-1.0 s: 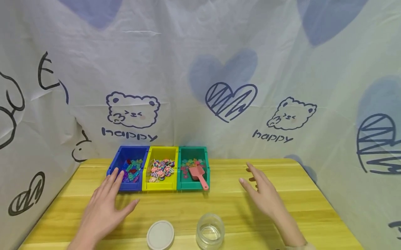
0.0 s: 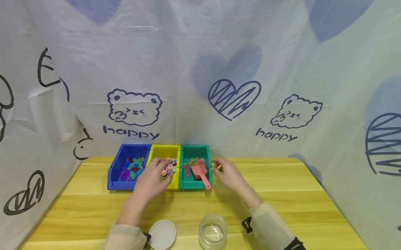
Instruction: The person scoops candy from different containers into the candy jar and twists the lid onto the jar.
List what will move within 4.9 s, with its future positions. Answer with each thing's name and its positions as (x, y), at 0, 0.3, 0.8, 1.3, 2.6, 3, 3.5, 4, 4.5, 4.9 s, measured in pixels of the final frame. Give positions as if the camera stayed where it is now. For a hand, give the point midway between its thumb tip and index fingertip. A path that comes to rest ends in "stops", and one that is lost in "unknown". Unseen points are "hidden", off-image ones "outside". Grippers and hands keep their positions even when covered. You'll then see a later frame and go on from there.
pink plastic scoop: (200, 172) (200, 172) (202, 172) (200, 169) (199, 168) (197, 163) (201, 163) hidden hidden hidden
left hand: (172, 167) (189, 167) (200, 173) (206, 176) (195, 165) (192, 162) (195, 165) (193, 171) stops

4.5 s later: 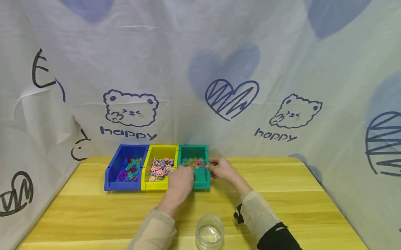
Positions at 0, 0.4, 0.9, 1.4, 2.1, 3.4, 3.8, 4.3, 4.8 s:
left hand: (191, 173) (190, 173) (190, 171) (192, 170) (194, 172) (191, 164) stops

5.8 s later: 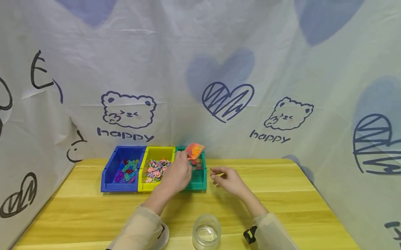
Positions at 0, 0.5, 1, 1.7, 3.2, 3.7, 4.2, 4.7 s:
pink plastic scoop: (194, 152) (190, 161) (191, 186) (196, 223) (203, 231) (202, 231) (201, 229) (197, 209)
scoopful of orange and pink candies: (196, 151) (193, 160) (195, 184) (198, 223) hidden (206, 234) stops
left hand: (189, 158) (182, 167) (181, 192) (184, 225) (191, 229) (190, 226) (192, 226) (187, 207)
right hand: (210, 170) (212, 193) (210, 221) (209, 223) stops

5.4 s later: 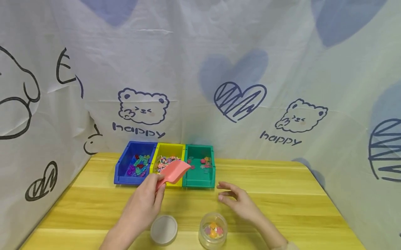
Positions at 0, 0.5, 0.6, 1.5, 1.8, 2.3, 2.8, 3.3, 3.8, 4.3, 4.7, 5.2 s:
pink plastic scoop: (175, 172) (160, 162) (160, 161) (167, 163) (166, 166) (162, 167) (161, 171) (164, 173) (167, 173) (167, 173) (168, 173) (171, 171)
scoopful of swirl lollipop candies: (167, 162) (167, 162) (167, 162) (167, 162) (167, 162) (167, 162) (167, 162) (167, 162) (175, 162) stops
left hand: (166, 180) (155, 168) (155, 167) (159, 163) (160, 162) (163, 159) (165, 161) (165, 169) (163, 169) (161, 170) (164, 170) (165, 170)
right hand: (216, 186) (213, 160) stops

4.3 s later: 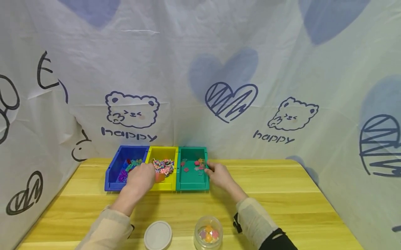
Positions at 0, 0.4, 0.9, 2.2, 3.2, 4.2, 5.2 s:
pink plastic scoop: (159, 177) (160, 177) (164, 175) (167, 167) (167, 164) (167, 163) (165, 159)
scoopful of swirl lollipop candies: (164, 167) (164, 167) (164, 166) (166, 160) (166, 159) (167, 158) (169, 153)
left hand: (153, 174) (156, 174) (157, 174) (161, 167) (161, 166) (162, 165) (162, 161)

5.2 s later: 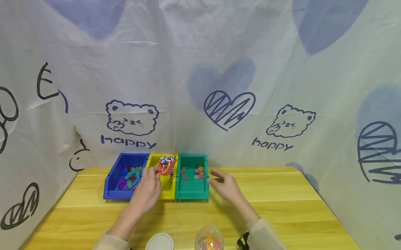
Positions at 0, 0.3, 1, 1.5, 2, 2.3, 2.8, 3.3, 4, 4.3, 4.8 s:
pink plastic scoop: (164, 167) (167, 171) (175, 191) (188, 211) (197, 227) (198, 234) (198, 239) (199, 240) (200, 240) (198, 239) (197, 238)
scoopful of swirl lollipop candies: (167, 161) (170, 165) (181, 183) (194, 203) (204, 221) (205, 229) (204, 235) (205, 237) (213, 243) stops
left hand: (160, 170) (161, 175) (168, 196) (178, 214) (184, 229) (186, 236) (191, 246) (189, 244) (193, 239) (196, 243) (195, 247)
right hand: (208, 173) (211, 184) (212, 228) (209, 234) stops

